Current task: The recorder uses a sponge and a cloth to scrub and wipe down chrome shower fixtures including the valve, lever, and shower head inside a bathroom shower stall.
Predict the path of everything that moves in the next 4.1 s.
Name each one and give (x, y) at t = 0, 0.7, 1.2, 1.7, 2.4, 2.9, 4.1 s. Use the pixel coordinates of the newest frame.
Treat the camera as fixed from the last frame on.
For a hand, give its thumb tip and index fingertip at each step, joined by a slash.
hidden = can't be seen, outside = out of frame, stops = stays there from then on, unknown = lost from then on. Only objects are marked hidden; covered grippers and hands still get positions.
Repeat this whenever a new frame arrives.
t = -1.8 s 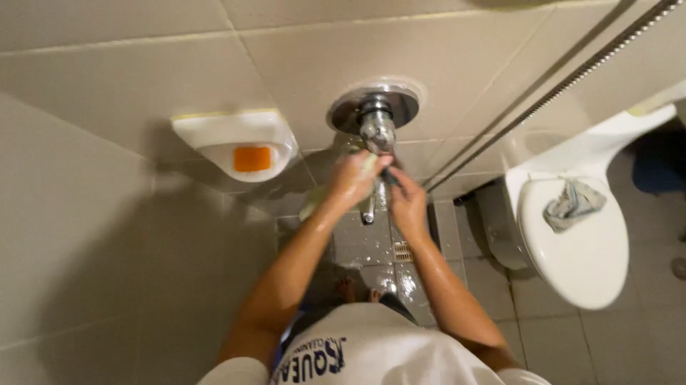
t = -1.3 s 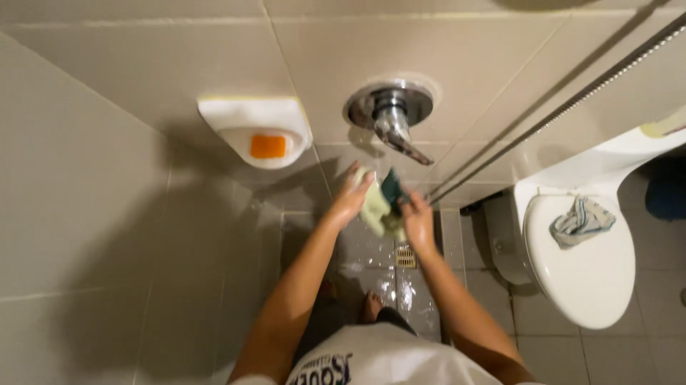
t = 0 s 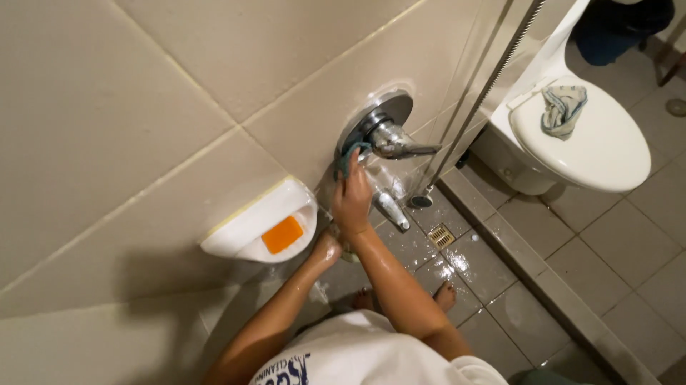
light green cloth: (345, 247) (339, 246) (336, 248) (338, 234) (339, 243) (351, 240) (346, 195)
dark green scouring sponge: (349, 157) (345, 151) (342, 161) (357, 136) (347, 168) (363, 147) (374, 135)
left hand: (340, 220)/(347, 213) (332, 221)/(329, 215) (326, 219)/(329, 217) (332, 218)/(330, 210) (339, 215)/(337, 208) (348, 231)/(348, 222) (334, 194)/(349, 145)
right hand: (342, 177)/(356, 148) (344, 166)/(362, 136) (337, 175)/(350, 152) (347, 154)/(351, 146) (344, 189)/(357, 158) (356, 165)/(357, 169) (364, 154)/(377, 126)

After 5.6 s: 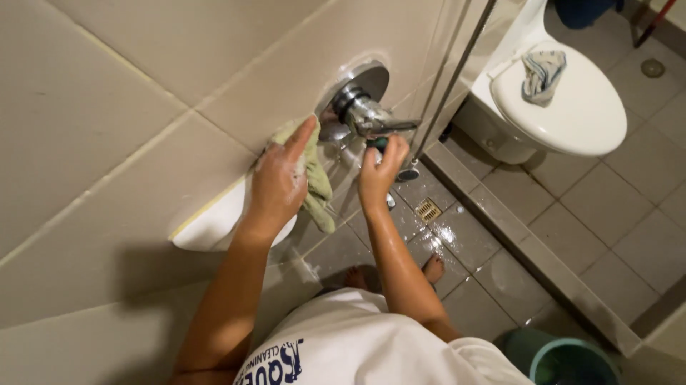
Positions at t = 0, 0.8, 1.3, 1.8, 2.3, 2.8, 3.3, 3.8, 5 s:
light green cloth: (310, 174) (307, 150) (310, 166) (311, 170) (305, 150) (309, 168) (336, 175) (365, 199) (392, 188)
dark green scouring sponge: (378, 144) (331, 141) (334, 127) (338, 128) (329, 135) (363, 136) (397, 138) hidden (380, 144)
left hand: (296, 173)/(311, 117) (300, 165)/(311, 116) (300, 160)/(312, 111) (300, 162)/(309, 112) (299, 160)/(309, 111) (297, 164)/(308, 113) (326, 171)/(307, 145) (346, 156)/(346, 143) (354, 139)/(360, 134)
right hand: (372, 147)/(386, 133) (325, 161)/(333, 130) (328, 160)/(339, 125) (331, 157)/(340, 116) (317, 173)/(330, 126) (353, 131)/(354, 122) (400, 145)/(408, 140) (337, 158)/(325, 103) (382, 124)/(378, 131)

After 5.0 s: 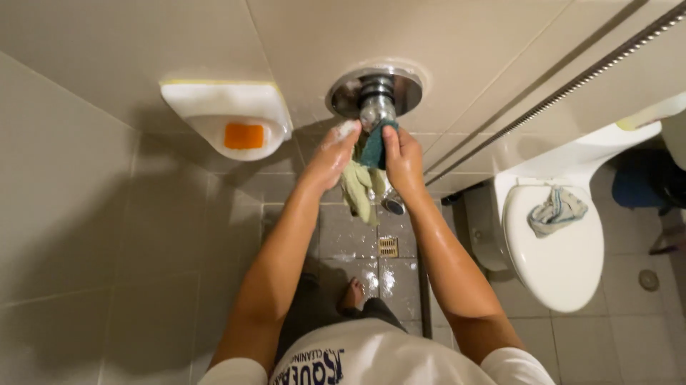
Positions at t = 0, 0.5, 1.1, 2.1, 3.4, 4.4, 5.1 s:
light green cloth: (359, 186) (353, 171) (341, 174) (335, 172) (333, 176) (337, 162) (346, 162)
dark green scouring sponge: (375, 145) (377, 167) (363, 140) (361, 138) (360, 139) (374, 118) (377, 117)
chrome shower lever: (376, 121) (382, 136) (377, 115) (378, 113) (377, 110) (376, 99) (385, 99)
left hand: (358, 125)/(366, 127) (358, 122)/(367, 123) (357, 127)/(366, 132) (353, 127)/(362, 134) (349, 139)/(357, 140) (342, 134)/(354, 134) (348, 133)/(350, 143)
right hand: (387, 129)/(381, 136) (390, 150)/(379, 156) (374, 128)/(377, 122) (375, 124)/(396, 110) (365, 118)/(390, 105) (405, 108)/(393, 106) (411, 107)/(419, 95)

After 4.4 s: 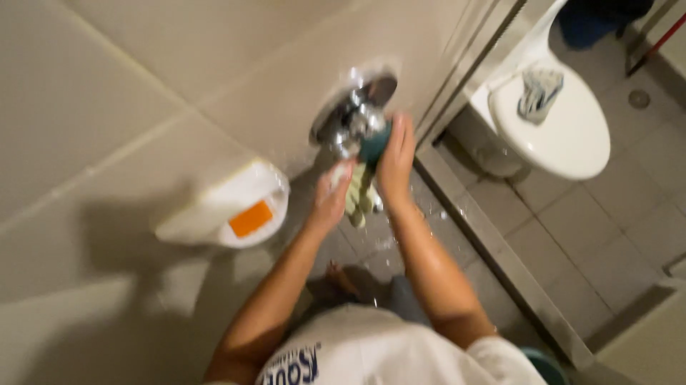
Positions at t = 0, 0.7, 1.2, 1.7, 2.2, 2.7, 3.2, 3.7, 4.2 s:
light green cloth: (359, 195) (367, 190) (378, 209) (386, 197) (381, 198) (376, 199) (371, 200) (381, 179) (420, 127)
dark green scouring sponge: (375, 143) (381, 144) (379, 129) (381, 134) (366, 149) (396, 132) (385, 169) (483, 209) (520, 240)
chrome shower lever: (368, 125) (379, 124) (369, 118) (364, 132) (370, 138) (377, 144) (392, 137) (395, 138) hidden
left hand: (351, 169)/(359, 160) (355, 165)/(360, 170) (392, 166)/(394, 147) (391, 177)/(392, 161) (390, 174)/(391, 163) (378, 176)/(376, 158) (361, 198)/(355, 158) (368, 190)/(367, 168) (440, 129)/(405, 129)
right hand: (400, 122)/(386, 123) (408, 122)/(407, 103) (400, 93)/(403, 92) (399, 102)/(392, 106) (385, 119)/(390, 118) (411, 107)/(399, 111) (377, 161)/(402, 129) (478, 195)/(479, 188) (511, 230)/(509, 221)

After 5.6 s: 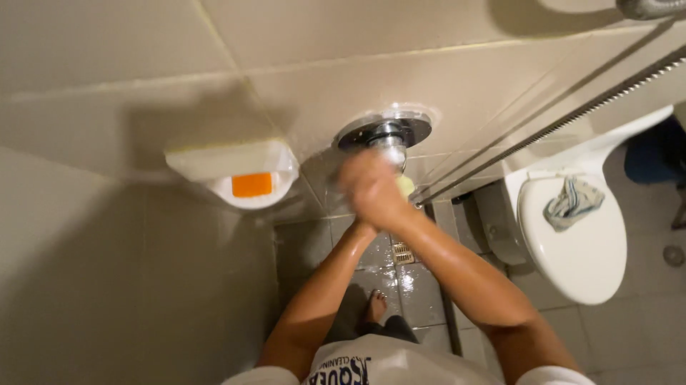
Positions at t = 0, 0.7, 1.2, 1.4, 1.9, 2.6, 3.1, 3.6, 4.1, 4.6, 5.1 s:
light green cloth: (404, 186) (385, 188) (371, 190) (371, 188) (371, 184) (374, 180) (370, 177) (373, 172) (373, 172) (379, 191) (379, 180)
dark green scouring sponge: hidden (343, 148) (357, 142) (363, 139) (380, 131) (412, 174) (448, 228) (406, 154) (408, 141) (411, 147) (406, 159)
chrome shower lever: (392, 156) hidden hidden hidden hidden (396, 157) (396, 157) (386, 137) (382, 143) (387, 142) (389, 147)
left hand: (376, 184)/(383, 172) (388, 196)/(381, 173) (388, 201)/(384, 186) (392, 201)/(387, 181) (385, 198)/(383, 178) (391, 163)/(393, 148) (348, 129)/(374, 133) (374, 180)/(360, 159) (378, 170)/(377, 156) (382, 184)/(387, 169) (390, 178)/(391, 171)
right hand: (356, 187)/(351, 180) (350, 166)/(350, 154) (378, 149)/(376, 143) (369, 154)/(368, 148) (386, 143)/(389, 131) (418, 156)/(418, 158) (452, 222)/(450, 232) (404, 168)/(414, 140) (396, 152)/(398, 138) (407, 159)/(412, 159) (413, 159)/(417, 163)

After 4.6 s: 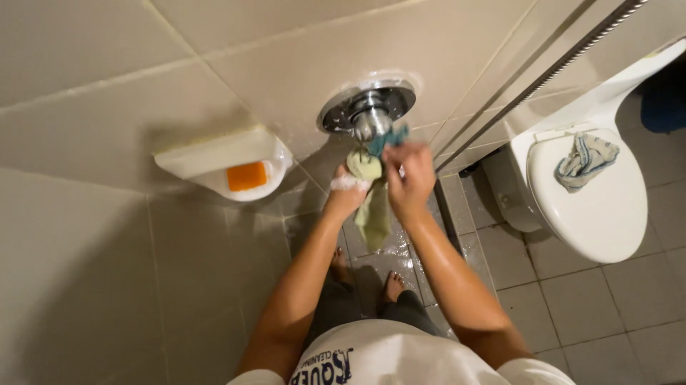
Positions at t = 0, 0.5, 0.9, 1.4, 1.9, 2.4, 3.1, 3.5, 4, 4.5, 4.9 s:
light green cloth: (369, 187) (365, 177) (366, 178) (367, 186) (366, 187) (373, 168) (371, 187) (373, 191) (371, 196) (369, 200) (367, 203)
dark green scouring sponge: (388, 141) (386, 153) (387, 146) (390, 161) (390, 152) (396, 178) (387, 161) (377, 157) (370, 169) (374, 167) (368, 164)
chrome shower lever: (368, 138) (369, 143) (368, 146) (372, 151) (368, 155) (367, 144) (378, 143) (377, 136) (377, 144) stops
left hand: (370, 180)/(373, 164) (376, 174)/(376, 167) (377, 178)/(377, 171) (380, 184)/(378, 175) (376, 191)/(376, 184) (384, 171)/(378, 158) (379, 180)/(378, 168) (388, 188)/(381, 172) (383, 185)/(384, 170) (386, 188)/(383, 173) (363, 170)/(375, 168)
right hand: (386, 155)/(391, 154) (394, 153)/(398, 156) (391, 146)/(395, 149) (394, 159)/(399, 164) (395, 152)/(400, 156) (383, 176)/(394, 160) (383, 158)/(396, 159) (370, 152)/(396, 147) (361, 159)/(393, 134) (365, 156)/(390, 123) (363, 150)/(391, 127)

